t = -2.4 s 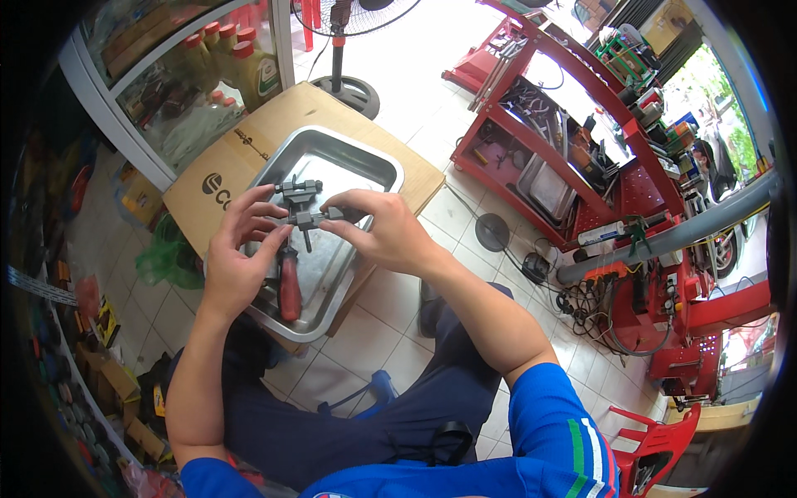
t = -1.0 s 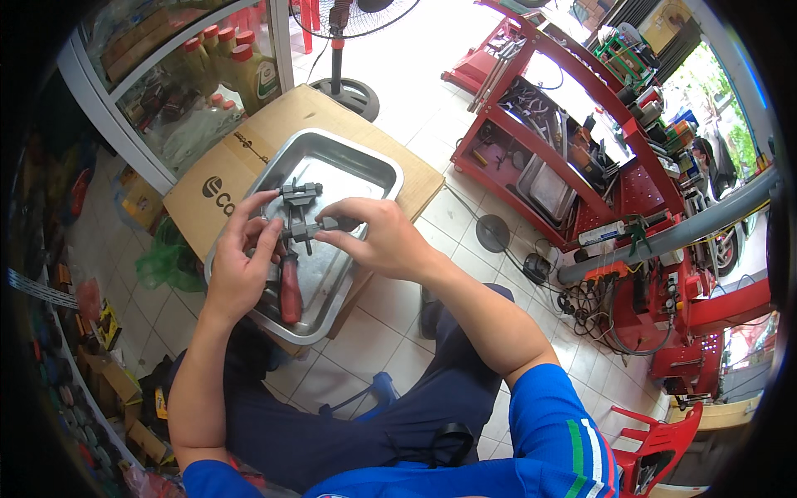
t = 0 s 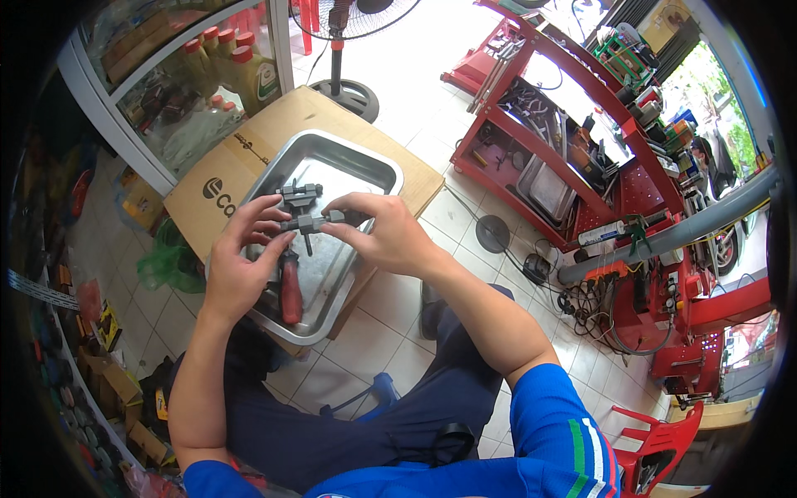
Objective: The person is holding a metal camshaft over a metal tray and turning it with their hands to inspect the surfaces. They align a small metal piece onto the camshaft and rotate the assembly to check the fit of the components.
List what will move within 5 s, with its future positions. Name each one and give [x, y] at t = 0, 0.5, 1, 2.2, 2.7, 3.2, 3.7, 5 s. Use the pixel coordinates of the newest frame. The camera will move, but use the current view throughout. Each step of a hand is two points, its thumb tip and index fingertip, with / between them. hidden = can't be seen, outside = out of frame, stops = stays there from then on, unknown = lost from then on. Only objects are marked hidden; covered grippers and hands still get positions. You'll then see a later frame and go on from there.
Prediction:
metal hex shaft with side pin: [309, 224] [309, 225] [307, 230] [306, 234] [310, 228] [300, 231] [299, 223] [284, 226]
left hand: [288, 236]/[278, 195] [281, 234]/[273, 193] [275, 229]/[275, 191] [273, 219]/[286, 198] [282, 231]/[280, 190] [266, 211]/[273, 193] [266, 215]/[269, 183] [258, 215]/[268, 202]
right hand: [326, 232]/[329, 214] [326, 233]/[328, 215] [322, 237]/[326, 217] [323, 243]/[326, 222] [328, 233]/[331, 214] [315, 242]/[319, 218] [316, 231]/[321, 210] [305, 243]/[310, 221]

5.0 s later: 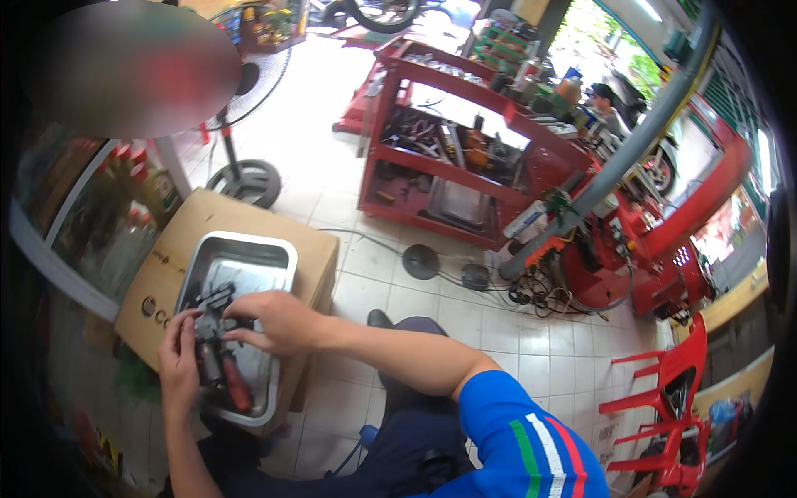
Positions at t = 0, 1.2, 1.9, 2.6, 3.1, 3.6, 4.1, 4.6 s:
left hand: [189, 324]/[194, 309] [184, 330]/[180, 311] [203, 339]/[195, 318] [205, 339]/[201, 324] [212, 344]/[203, 322] [210, 339]/[210, 326] [210, 339]/[204, 322] [212, 342]/[201, 318]

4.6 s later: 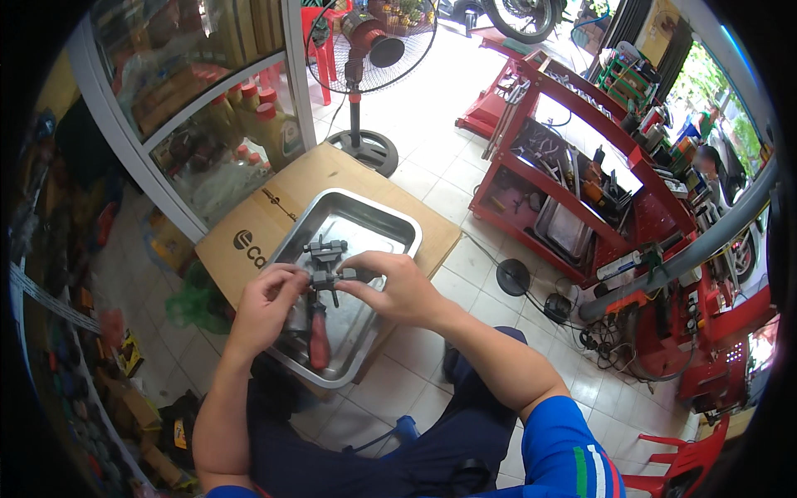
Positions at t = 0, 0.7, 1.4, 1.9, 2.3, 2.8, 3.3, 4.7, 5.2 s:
metal hex shaft with side pin: [326, 280] [332, 285] [333, 276] [321, 277] [323, 276] [314, 280] [320, 277] [342, 273] [347, 280]
left hand: [307, 294]/[304, 267] [311, 292]/[309, 273] [317, 285]/[317, 266] [315, 287]/[310, 264] [319, 289]/[315, 265] [318, 288]/[312, 264] [321, 287]/[314, 263] [301, 268]/[293, 250] [302, 274]/[295, 254]
right hand: [342, 289]/[343, 270] [343, 293]/[345, 274] [345, 292]/[337, 267] [356, 276]/[354, 257] [354, 275]/[357, 261] [353, 273]/[354, 259] [357, 278]/[355, 255] [363, 270]/[367, 256] [375, 282]/[372, 267]

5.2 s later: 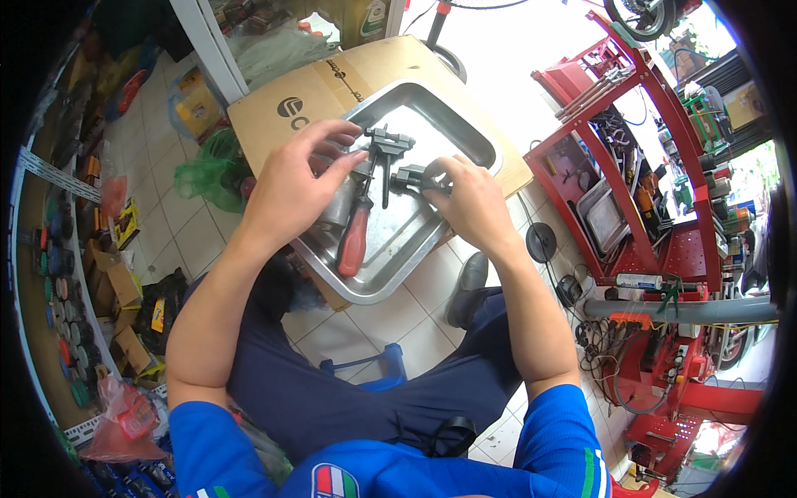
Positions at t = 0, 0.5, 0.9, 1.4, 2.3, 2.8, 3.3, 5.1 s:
metal hex shaft with side pin: [390, 142] [390, 142] [389, 141] [406, 143] [416, 174] [418, 168] [418, 175] [413, 172]
left hand: [359, 158]/[356, 133] [358, 160]/[354, 134] [347, 147]/[354, 135] [368, 160]/[365, 134] [381, 185]/[384, 168] [385, 188]/[385, 162] [384, 184]/[384, 171] [378, 173]/[374, 156]
right hand: [431, 194]/[433, 177] [406, 158]/[421, 138] [396, 158]/[403, 130] [407, 164]/[424, 139] [423, 191]/[431, 166] [427, 185]/[438, 158] [423, 190]/[433, 165] [422, 189]/[433, 162]

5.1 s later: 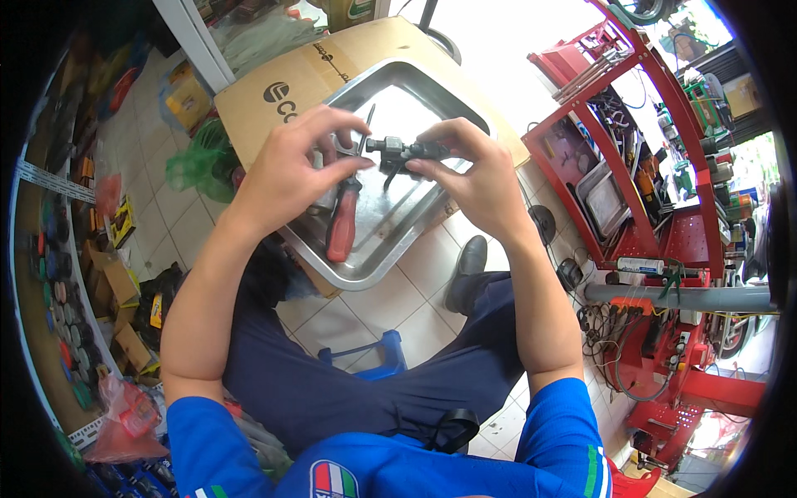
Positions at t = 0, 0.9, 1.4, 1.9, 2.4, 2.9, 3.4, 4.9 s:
left hand: [365, 152]/[361, 135] [366, 160]/[364, 136] [382, 174]/[384, 140] [377, 160]/[380, 134] stops
right hand: [412, 167]/[423, 139] [412, 165]/[420, 137] [409, 167]/[417, 139] [429, 157]/[437, 132] [430, 147]/[434, 140] [431, 140]/[431, 139] [439, 131]/[434, 131] [433, 136]/[438, 134]

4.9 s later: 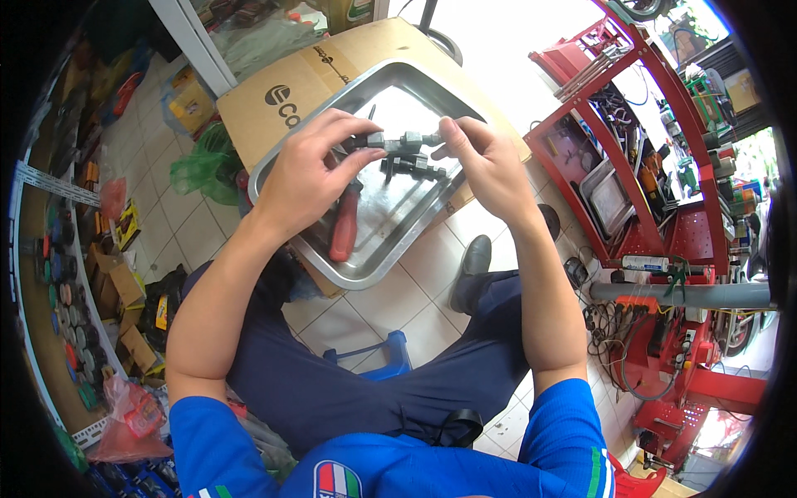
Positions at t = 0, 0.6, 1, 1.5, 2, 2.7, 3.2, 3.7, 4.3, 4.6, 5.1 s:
right hand: [432, 136]/[438, 134] [438, 133]/[439, 125] [437, 146]/[443, 117] [442, 136]/[442, 126] [434, 155]/[439, 126] [439, 144]/[442, 139] [434, 160]/[438, 135] [430, 161]/[436, 143] [439, 149]/[442, 139] [438, 151]/[440, 134] [440, 142]/[439, 135]

